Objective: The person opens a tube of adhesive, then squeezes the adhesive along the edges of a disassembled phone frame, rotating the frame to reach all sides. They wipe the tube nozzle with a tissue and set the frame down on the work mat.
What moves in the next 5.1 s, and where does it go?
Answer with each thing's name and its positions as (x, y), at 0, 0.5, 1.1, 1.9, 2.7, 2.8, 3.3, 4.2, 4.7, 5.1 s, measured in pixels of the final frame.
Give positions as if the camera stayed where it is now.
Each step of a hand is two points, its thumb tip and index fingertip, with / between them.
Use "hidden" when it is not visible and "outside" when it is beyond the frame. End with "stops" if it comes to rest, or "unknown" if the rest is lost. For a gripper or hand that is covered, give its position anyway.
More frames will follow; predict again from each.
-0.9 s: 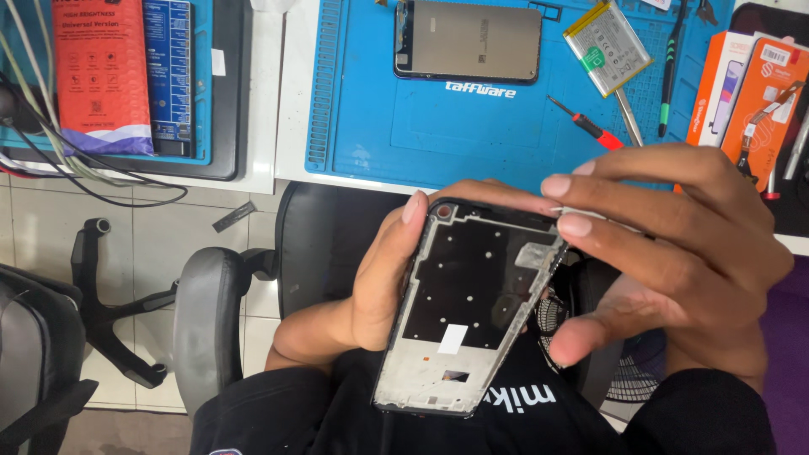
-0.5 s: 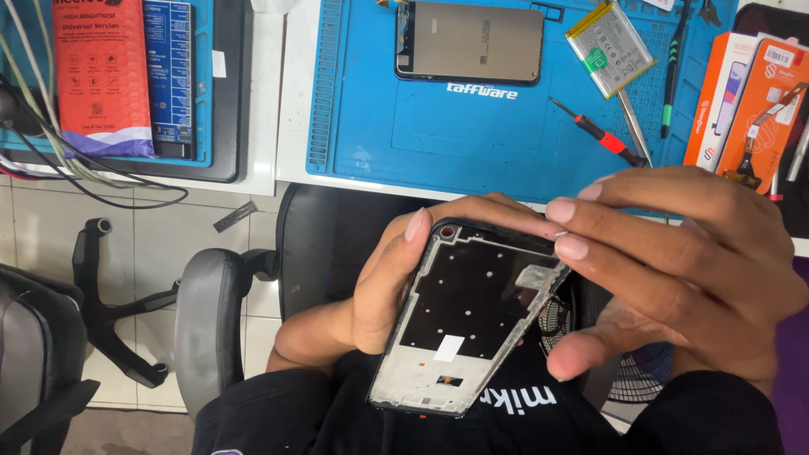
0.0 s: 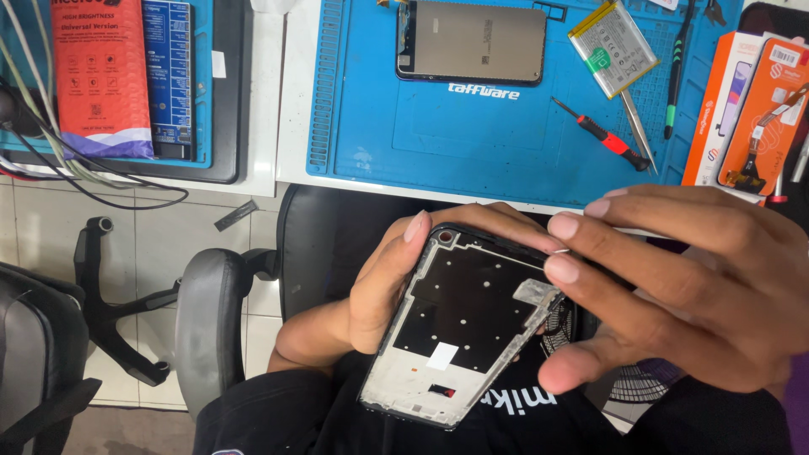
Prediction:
disassembled phone frame: (456, 326) (457, 325) (459, 322) (459, 318) (461, 312) stops
left hand: (420, 208)/(539, 253) (423, 204)/(539, 251) (422, 200)/(537, 250) (421, 192)/(531, 234) (420, 189)/(528, 229) (422, 191)/(531, 229) (424, 194)/(532, 227) (424, 192)/(530, 225) stops
right hand: (558, 370)/(553, 258) (557, 365)/(546, 258) (571, 392)/(579, 263) (556, 374)/(563, 252) (567, 376)/(571, 252) (574, 376)/(579, 254) (585, 388)/(583, 244) (573, 371)/(579, 248) (589, 373)/(581, 247) (580, 364)/(570, 243)

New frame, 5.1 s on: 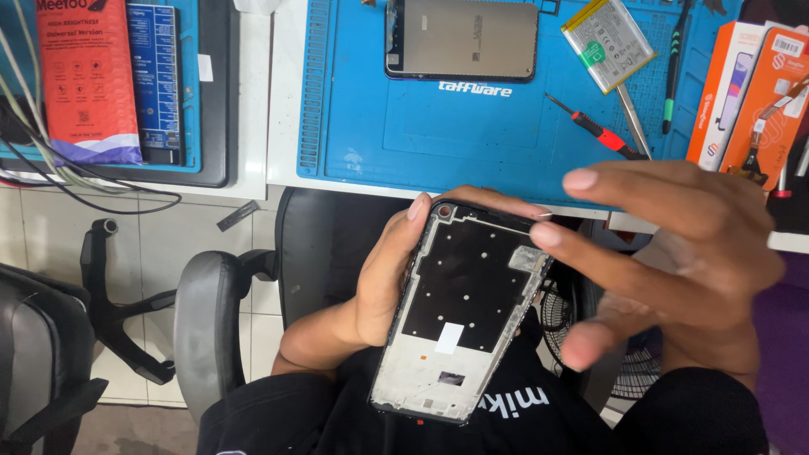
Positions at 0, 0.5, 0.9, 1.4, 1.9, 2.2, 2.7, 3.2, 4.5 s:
disassembled phone frame: (460, 310) (456, 307) (453, 309) (455, 304) (451, 299) (452, 300) (460, 283) (449, 252) (463, 231)
left hand: (416, 186)/(525, 223) (414, 178)/(523, 216) (405, 187)/(516, 222) (412, 195)/(526, 220) (399, 185)/(520, 208) (400, 182)/(520, 205) (407, 159)/(520, 188) (393, 127)/(508, 153) (404, 99)/(518, 126)
right hand: (576, 366)/(566, 242) (554, 371)/(546, 228) (549, 347)/(555, 238) (613, 409)/(570, 256) (594, 397)/(558, 257) (550, 365)/(535, 246) (569, 353)/(548, 225) (581, 346)/(552, 206) (549, 331)/(534, 214)

